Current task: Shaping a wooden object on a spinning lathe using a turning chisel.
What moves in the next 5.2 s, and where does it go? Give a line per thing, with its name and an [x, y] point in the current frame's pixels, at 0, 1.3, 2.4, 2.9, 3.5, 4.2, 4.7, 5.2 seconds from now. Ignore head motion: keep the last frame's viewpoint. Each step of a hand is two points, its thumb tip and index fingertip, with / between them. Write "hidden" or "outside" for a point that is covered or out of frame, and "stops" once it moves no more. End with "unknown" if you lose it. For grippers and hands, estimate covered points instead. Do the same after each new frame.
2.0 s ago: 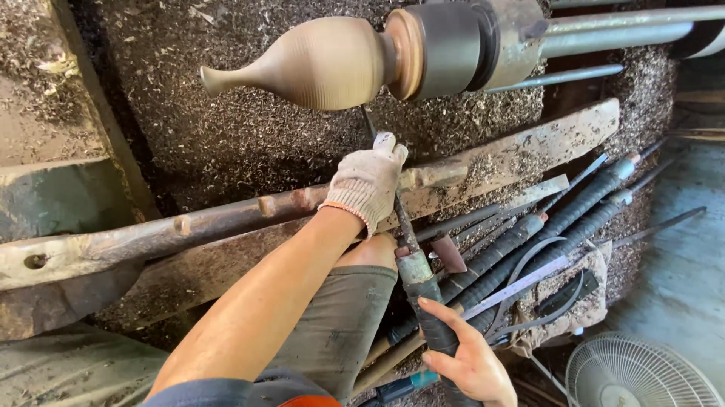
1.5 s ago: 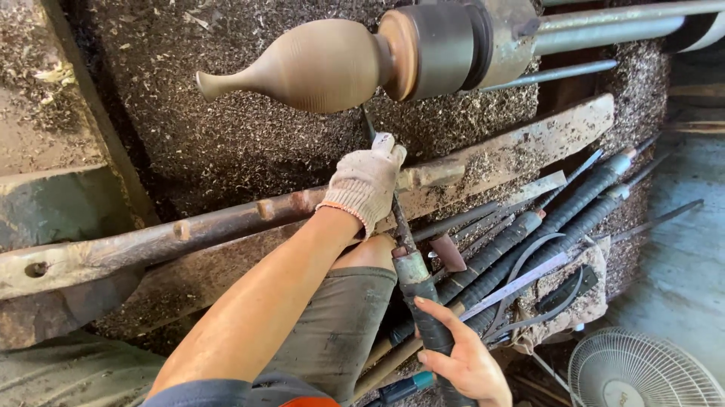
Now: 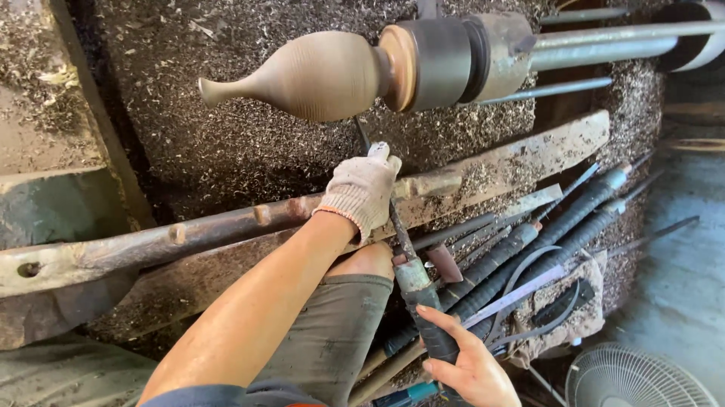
turning chisel with black wrapped handle: [410, 265] [409, 263] [402, 295] [395, 292] [382, 285] [399, 278] [412, 268] [422, 260]
left hand: [375, 199]/[387, 174] [375, 197]/[383, 178] [362, 136]/[388, 77] [329, 127]/[327, 22] [382, 204]/[383, 193] [379, 222]/[386, 199] [381, 222]/[373, 197] [385, 215]/[376, 196]
right hand: [426, 367]/[419, 312] [429, 365]/[417, 309] [414, 388]/[415, 349] unknown

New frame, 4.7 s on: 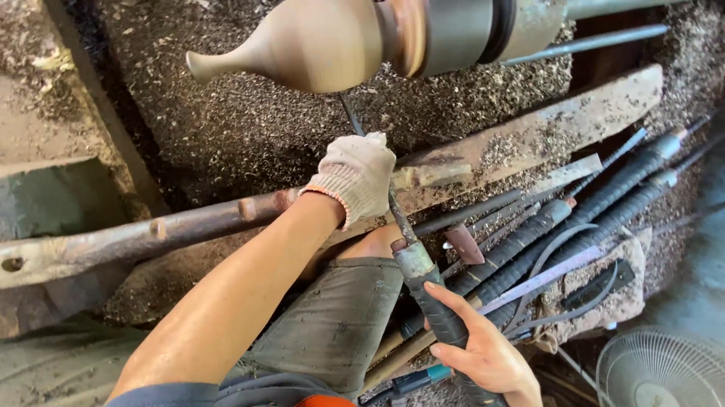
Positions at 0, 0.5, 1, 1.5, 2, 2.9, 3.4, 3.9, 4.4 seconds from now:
turning chisel with black wrapped handle: [411, 249] [422, 240] [411, 248] [398, 254] [420, 257] [441, 235] [432, 237] [433, 238] [448, 230]
left hand: [377, 202]/[370, 176] [382, 195]/[374, 174] [381, 201]/[379, 177] [377, 203]/[380, 176] [386, 175]/[406, 147] [394, 179]/[402, 152] [394, 183]/[405, 151] [398, 183]/[405, 154] [395, 181]/[392, 163]
right hand: [435, 353]/[426, 285] [457, 342]/[444, 279] [429, 354]/[427, 289] [399, 361]/[406, 294] [439, 363]/[441, 288] [476, 339]/[456, 275] [455, 341]/[444, 283] [458, 340]/[447, 282] [493, 329]/[468, 269]

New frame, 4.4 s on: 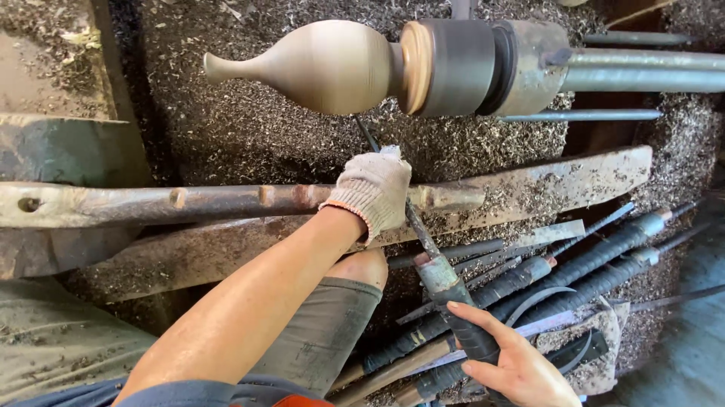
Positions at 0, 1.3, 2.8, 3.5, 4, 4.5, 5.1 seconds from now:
turning chisel with black wrapped handle: [434, 262] [410, 271] [428, 263] [415, 265] stops
right hand: [466, 371]/[448, 305] [416, 378]/[417, 321] [446, 371]/[438, 314] [421, 376]/[421, 322] [415, 373]/[416, 321] [411, 373]/[414, 320] [421, 381]/[424, 321]

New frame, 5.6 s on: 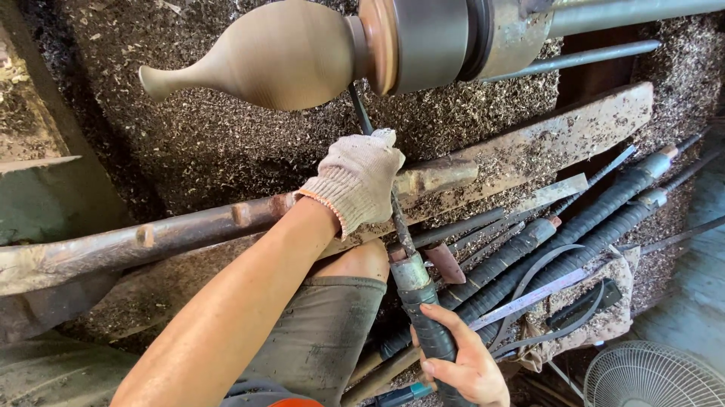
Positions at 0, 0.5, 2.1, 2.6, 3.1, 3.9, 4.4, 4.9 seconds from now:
turning chisel with black wrapped handle: [408, 259] [407, 259] hidden hidden [369, 288] [345, 285] [355, 283] [364, 279]
left hand: [377, 203]/[384, 177] [379, 203]/[386, 176] [305, 85]/outside [260, 94]/outside [259, 203]/[274, 174] [335, 233]/[341, 206] [332, 224]/[328, 209] [336, 223]/[331, 209]

